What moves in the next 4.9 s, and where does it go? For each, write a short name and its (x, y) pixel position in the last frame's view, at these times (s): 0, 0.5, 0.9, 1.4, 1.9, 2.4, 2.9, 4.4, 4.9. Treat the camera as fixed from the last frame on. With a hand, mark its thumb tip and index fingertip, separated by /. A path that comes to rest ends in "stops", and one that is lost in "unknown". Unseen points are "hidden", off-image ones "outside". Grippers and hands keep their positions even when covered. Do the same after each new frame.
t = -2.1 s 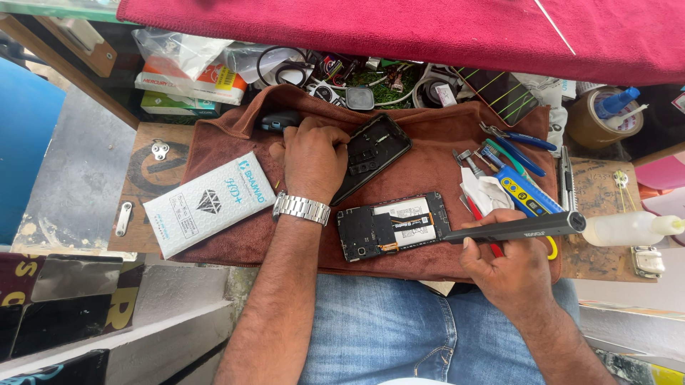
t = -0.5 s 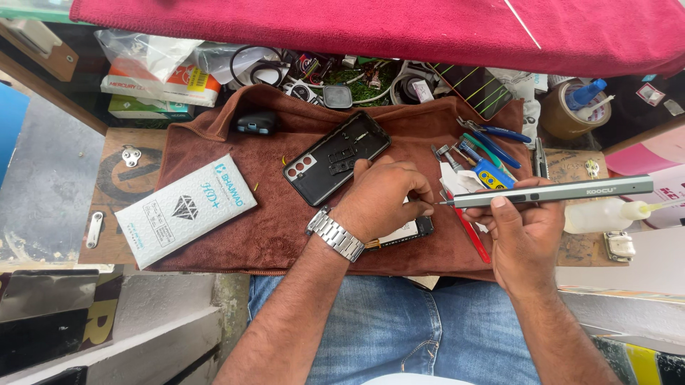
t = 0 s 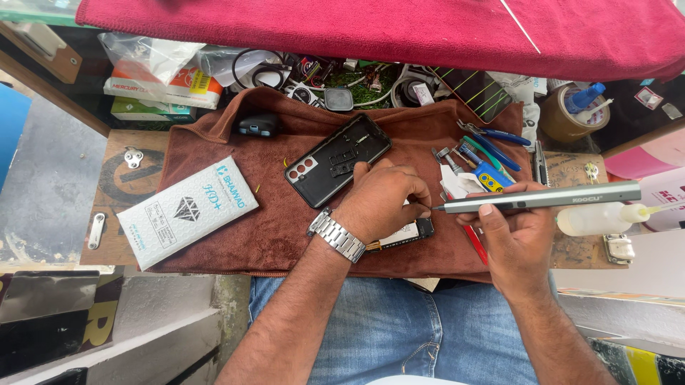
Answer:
grey pen-style electric screwdriver: (541, 199) (518, 206) (504, 209) (496, 201) (493, 200) (488, 198) stops
left hand: (426, 218)/(424, 211) (423, 226)/(425, 218) (419, 232)/(427, 219) (421, 234)/(428, 219) (419, 233)/(426, 221) (324, 148)/(330, 132) (336, 158)/(338, 146) (349, 139)/(340, 146) (378, 166)/(377, 169)
right hand: (487, 205)/(507, 191) (466, 215)/(484, 196) (457, 218)/(470, 204) (454, 217)/(465, 199) (453, 221)/(460, 199) (448, 217)/(460, 199) stops

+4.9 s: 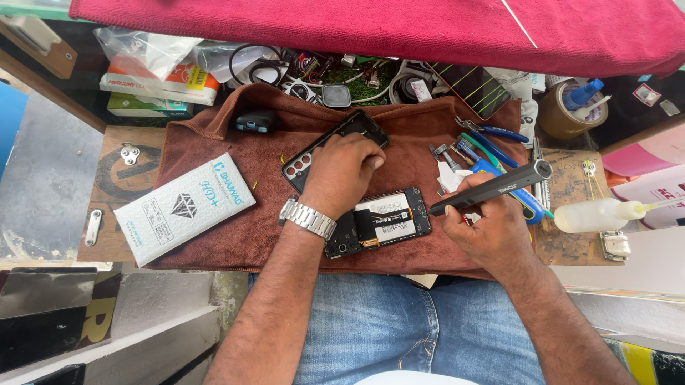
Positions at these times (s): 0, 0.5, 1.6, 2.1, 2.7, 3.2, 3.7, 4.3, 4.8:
grey pen-style electric screwdriver: (490, 189) (489, 188) (506, 167) (497, 164) (466, 166) (455, 160) (458, 156) (460, 157) (465, 153)
left hand: (380, 160)/(378, 163) (400, 178)/(395, 180) (410, 196)/(404, 192) (411, 203)/(409, 197) (405, 213)/(407, 197) (329, 141)/(331, 130) (338, 150)/(338, 144) (338, 154)/(342, 148) (344, 150)/(341, 144)
right hand: (449, 209)/(463, 189) (450, 211)/(461, 190) (463, 175)/(475, 169) (450, 185)/(463, 168) (430, 191)/(438, 171) (423, 191)/(429, 176) (422, 189)/(432, 172) (423, 191)/(432, 176) (424, 188)/(434, 165)

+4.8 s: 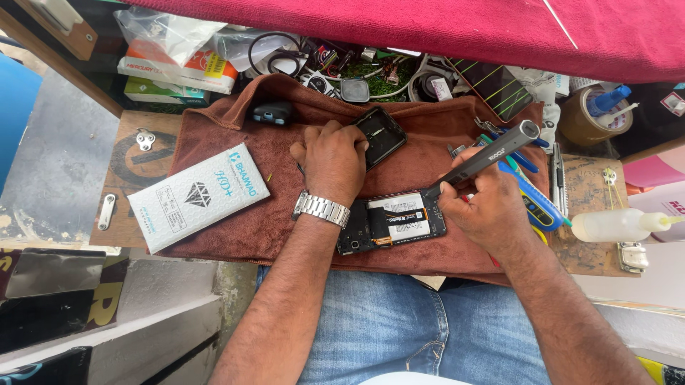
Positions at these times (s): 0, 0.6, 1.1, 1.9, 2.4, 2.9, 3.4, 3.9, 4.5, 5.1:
grey pen-style electric screwdriver: (488, 156) (490, 156) (486, 156) (540, 172) (543, 181) (543, 185) (530, 190) (523, 183) (524, 188) (507, 166)
left hand: (363, 146)/(360, 140) (359, 149)/(361, 144) (404, 170)/(391, 170) (434, 199)/(429, 195) (434, 198)/(431, 194) (439, 205)/(439, 201) (436, 220)/(446, 208) stops
right hand: (443, 190)/(455, 167) (445, 187)/(456, 167) (444, 187)/(457, 167) (485, 182)/(499, 170) (489, 186)/(502, 176) (488, 197)/(504, 179) (476, 207)/(490, 191) (475, 203)/(482, 186) (473, 200)/(492, 184) (466, 194)/(477, 172)

